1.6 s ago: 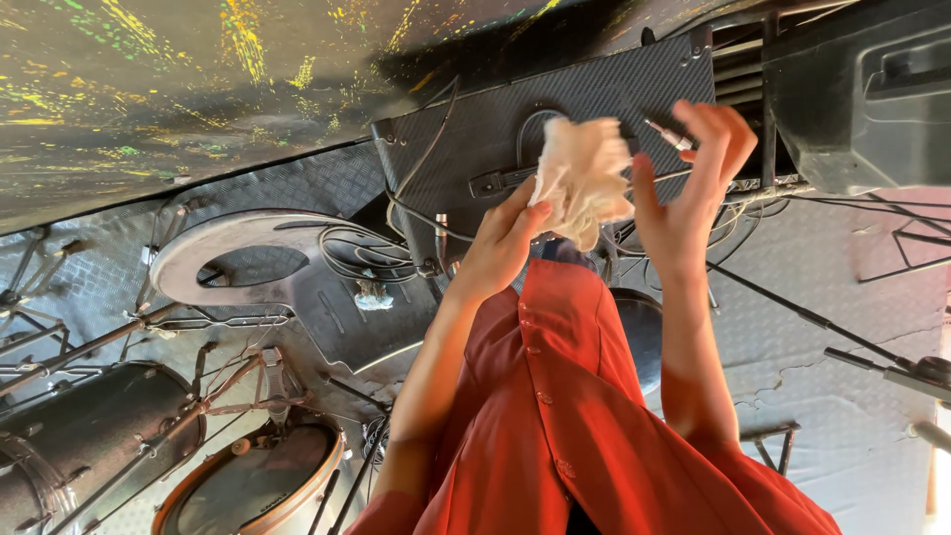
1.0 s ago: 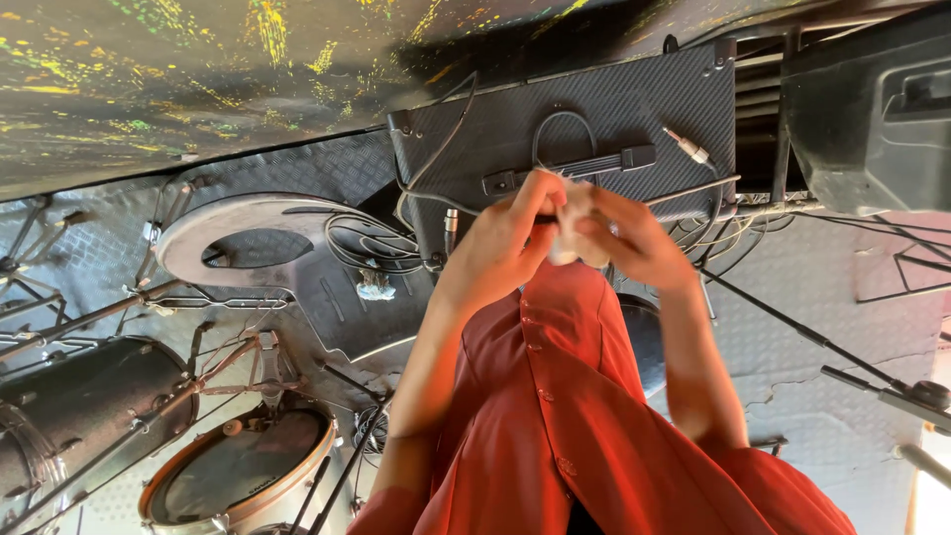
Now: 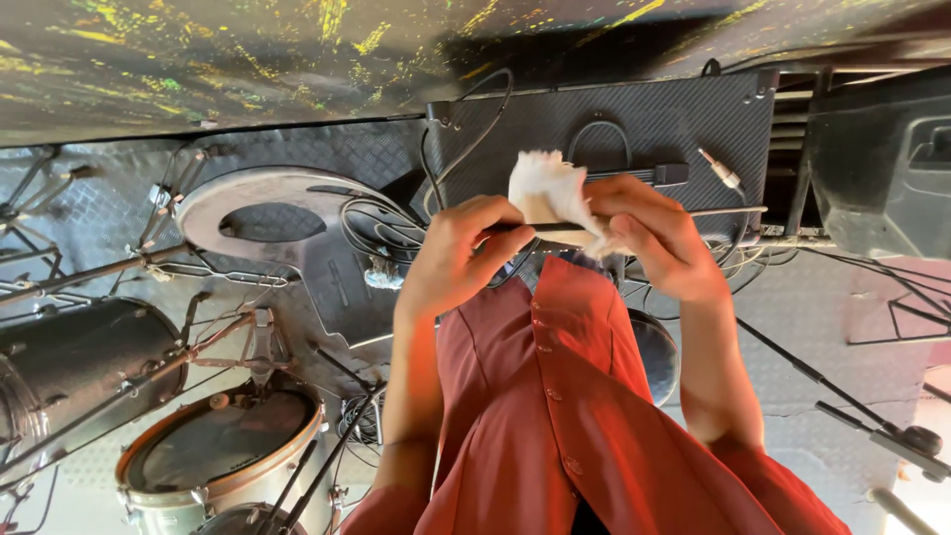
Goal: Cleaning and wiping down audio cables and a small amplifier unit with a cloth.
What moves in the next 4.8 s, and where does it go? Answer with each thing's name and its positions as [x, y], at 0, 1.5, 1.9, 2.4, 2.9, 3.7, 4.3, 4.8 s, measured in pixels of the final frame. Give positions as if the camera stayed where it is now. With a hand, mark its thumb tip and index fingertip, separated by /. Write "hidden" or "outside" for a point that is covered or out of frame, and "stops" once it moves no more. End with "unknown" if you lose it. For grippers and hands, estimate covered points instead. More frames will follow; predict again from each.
white cloth: [554, 201] [513, 204] [493, 237] [480, 215] [475, 233] [508, 218] [485, 231] [477, 235]
black audio cable with metal plugs: [553, 227] [505, 233] [467, 239] [454, 192] [454, 207] [482, 208] [464, 209] [452, 220]
left hand: [527, 232]/[529, 235] [498, 231]/[494, 241] [461, 248]/[460, 251] [407, 209]/[421, 213] [443, 215]/[452, 217] [475, 212]/[476, 225] [437, 223]/[437, 252] [436, 233]/[448, 245]
right hand: [613, 217]/[588, 221] [520, 273]/[524, 231] [501, 254]/[506, 240] [501, 213]/[510, 206] [479, 211]/[505, 221] [507, 214]/[521, 221] [500, 223]/[514, 229] [482, 240]/[504, 243]

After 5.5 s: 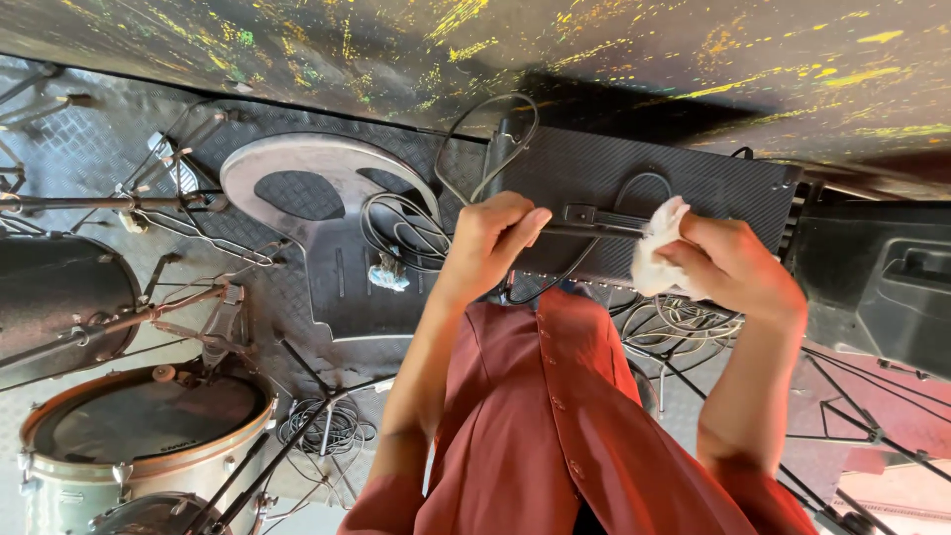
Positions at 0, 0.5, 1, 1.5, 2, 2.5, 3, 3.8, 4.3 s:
white cloth: [661, 250] [625, 244] [591, 234] [555, 226] [605, 217] [557, 242] [571, 226] [556, 217] [565, 249]
black audio cable with metal plugs: [591, 230] [580, 223] [580, 218] [542, 203] [590, 177] [529, 215] [550, 214] [546, 219] [538, 212]
left hand: [544, 214]/[532, 245] [548, 212]/[540, 224] [544, 217]/[531, 247] [551, 199]/[537, 214] [571, 210]/[557, 232] [508, 193]/[510, 232] [546, 198]/[542, 225] [543, 209]/[535, 245] [510, 191]/[509, 235]
right hand: [671, 252]/[694, 264] [630, 256]/[655, 264] [609, 246]/[626, 260] [551, 235]/[577, 237] [615, 225]/[626, 245] [579, 251]/[586, 239] [588, 246]/[612, 241] [564, 239]/[591, 248] [584, 254]/[592, 244]

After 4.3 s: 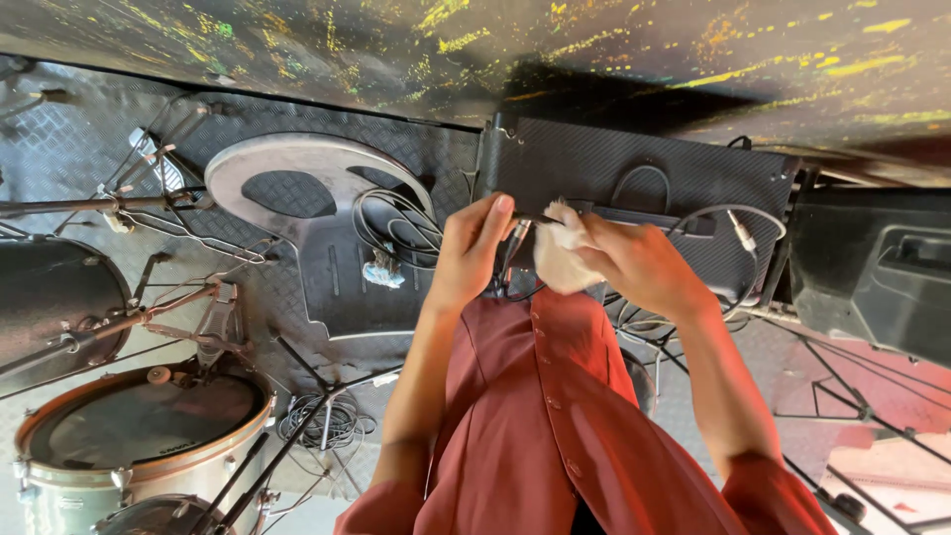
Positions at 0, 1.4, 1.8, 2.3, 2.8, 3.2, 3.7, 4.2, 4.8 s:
white cloth: [563, 253] [591, 229] [585, 230] [586, 228] [592, 254] [588, 275] [562, 294] [572, 256] [557, 263]
black audio cable with metal plugs: [535, 217] [540, 204] [574, 174] [647, 165] [639, 146] [632, 158] [556, 167] [581, 147] [578, 138]
left hand: [506, 197]/[506, 242] [525, 207]/[550, 225] [532, 215]/[552, 216] [501, 240]/[520, 199] [605, 157]/[604, 193] [629, 186]/[645, 220] [565, 107]/[605, 113] [597, 183]/[604, 224] [550, 148]/[588, 188]
right hand: [582, 258]/[591, 247] [630, 225]/[614, 255] [592, 266]/[593, 254] [583, 227]/[578, 244] [594, 245]/[591, 266] [593, 274]/[591, 293] [571, 292]/[568, 308] [570, 252]/[568, 277] [550, 273]/[561, 281]

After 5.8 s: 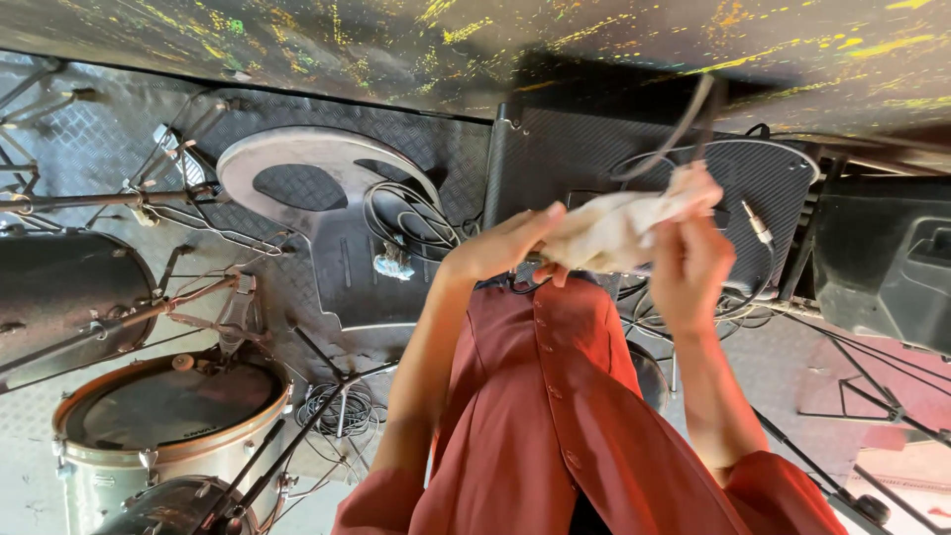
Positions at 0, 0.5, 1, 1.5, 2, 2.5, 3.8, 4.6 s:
white cloth: [624, 226] [541, 219] [726, 174] [604, 237] [587, 232] [636, 241] [611, 240] [593, 232]
black audio cable with metal plugs: [691, 116] [638, 198] [580, 242] [614, 281] [616, 289] [582, 327] [591, 316] [593, 292]
left hand: [558, 209]/[583, 254] [570, 251]/[582, 241] [512, 223]/[520, 198] [559, 233]/[544, 271] [534, 225]/[532, 256] [598, 267]/[578, 184] [570, 283]/[578, 260] [562, 255]/[558, 223]
right hand: [665, 218]/[656, 244] [570, 242]/[578, 218] [755, 191]/[722, 160] [628, 248]/[635, 228] [697, 246]/[690, 239] [707, 178]/[676, 182] [639, 250]/[623, 234] [623, 233]/[622, 217]

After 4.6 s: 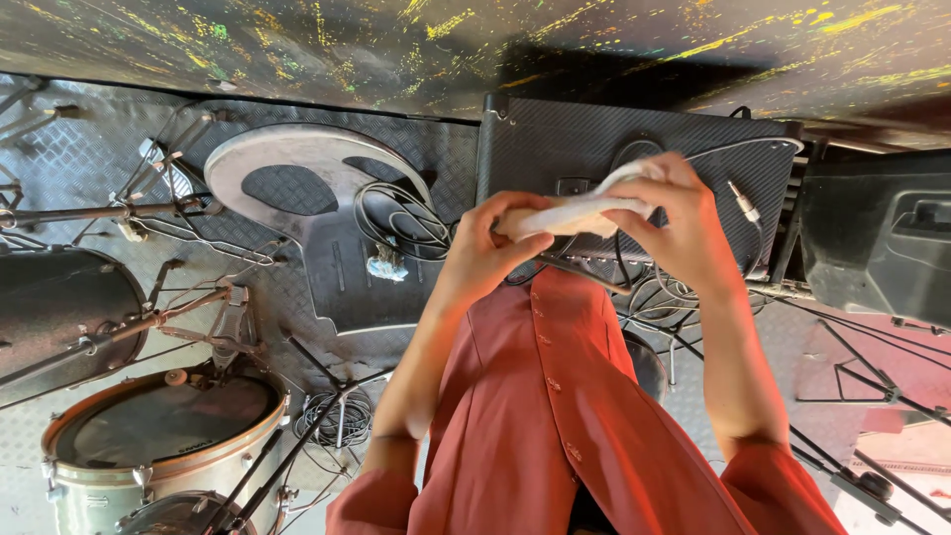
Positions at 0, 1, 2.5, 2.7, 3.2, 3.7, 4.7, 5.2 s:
white cloth: [580, 213] [581, 205] [569, 220] [597, 243] [604, 210] [572, 217] [521, 214] [633, 203]
black audio cable with metal plugs: [582, 272] [587, 277] [578, 270] [574, 274] [556, 230] [536, 238] [541, 244] [572, 227]
left hand: [550, 237]/[545, 206] [576, 243]/[557, 169] [534, 205]/[532, 186] [563, 234]/[547, 167] [519, 264]/[534, 180] [533, 256]/[547, 248] [534, 249]/[531, 278] [515, 245]/[526, 258]
right hand: [609, 213]/[607, 197] [616, 204]/[591, 196] [587, 218]/[581, 223] [592, 214]/[575, 193] [616, 232]/[609, 205] [597, 227]/[589, 201] [543, 239]/[531, 206] [674, 193]/[658, 197]

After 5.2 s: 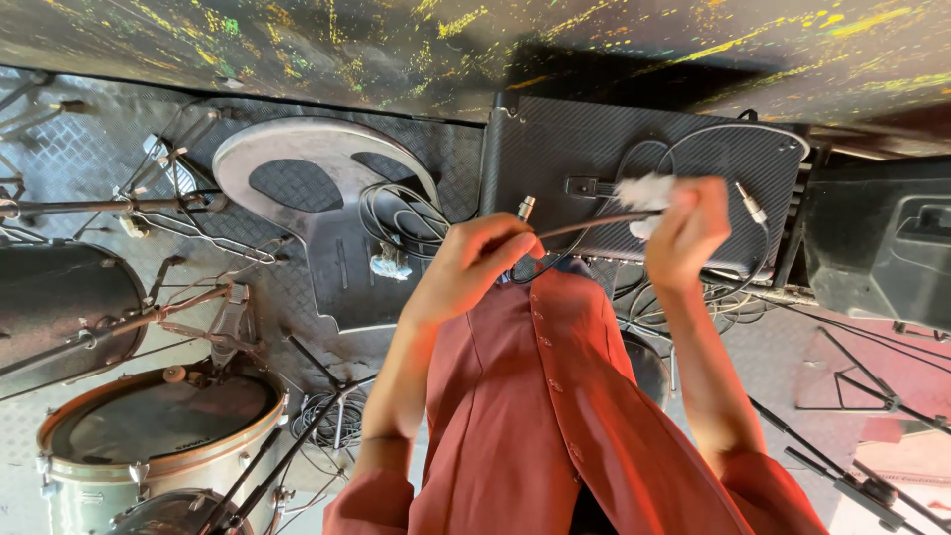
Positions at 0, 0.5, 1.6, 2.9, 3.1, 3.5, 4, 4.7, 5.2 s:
white cloth: [646, 201] [578, 154] [592, 180] [572, 188] [632, 181] [596, 191] [623, 190] [577, 190] [589, 184]
black audio cable with metal plugs: [587, 223] [655, 144] [629, 83] [678, 184] [599, 204] [585, 200] [593, 189] [642, 185] [572, 198]
left hand: [531, 240]/[541, 253] [531, 184]/[595, 178] [571, 152]/[607, 146] [577, 226]/[586, 249] [557, 206]/[572, 236] [567, 196]/[573, 230] [556, 203]/[571, 195] [558, 221]/[570, 223] [551, 216]/[551, 214]
right hand: [689, 191]/[671, 196] [581, 193]/[574, 154] [577, 201]/[587, 178] [580, 215]/[570, 189] [656, 171]/[643, 184] [604, 196]/[593, 190] [621, 174]/[634, 169] [593, 224]/[568, 204] [604, 183]/[594, 155]

